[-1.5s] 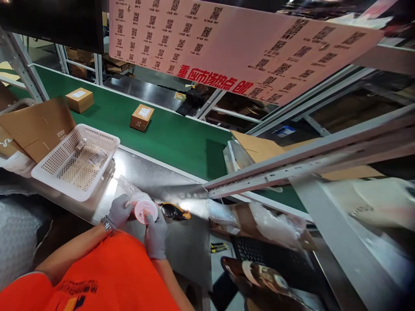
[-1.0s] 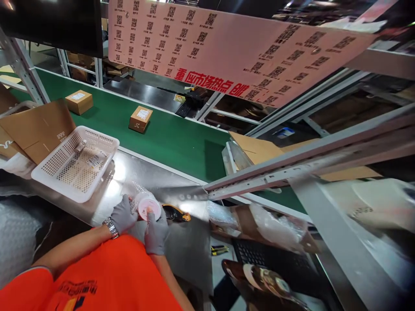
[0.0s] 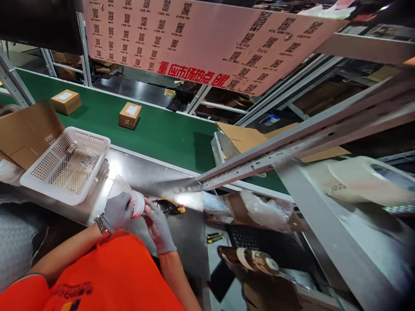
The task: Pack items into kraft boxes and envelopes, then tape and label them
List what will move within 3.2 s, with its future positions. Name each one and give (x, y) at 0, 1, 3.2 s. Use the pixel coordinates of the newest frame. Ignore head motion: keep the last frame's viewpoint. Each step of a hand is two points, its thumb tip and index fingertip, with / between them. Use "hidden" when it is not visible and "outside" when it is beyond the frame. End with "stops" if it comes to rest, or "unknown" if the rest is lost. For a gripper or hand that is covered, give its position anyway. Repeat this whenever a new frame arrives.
clear bubble wrap bag: (124, 193) (134, 208) hidden
small kraft box: hidden (126, 199) (140, 209)
left hand: (131, 202)/(131, 203) (132, 211)/(130, 217) (136, 211)/(132, 208)
right hand: (144, 205)/(139, 198) (136, 197)/(134, 200) (145, 209)/(143, 209)

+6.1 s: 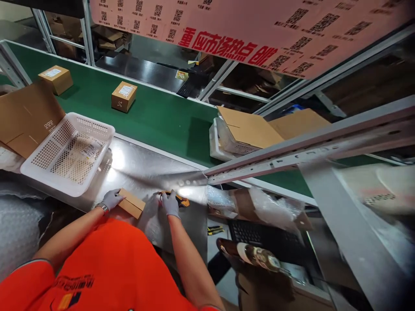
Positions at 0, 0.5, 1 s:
yellow and black tape dispenser: (176, 200) (172, 197) (149, 201)
left hand: (124, 196)/(124, 192) (127, 196)/(127, 193) (134, 195)/(134, 192)
right hand: (165, 192)/(169, 190) (172, 196)/(173, 195) (155, 207)/(154, 200)

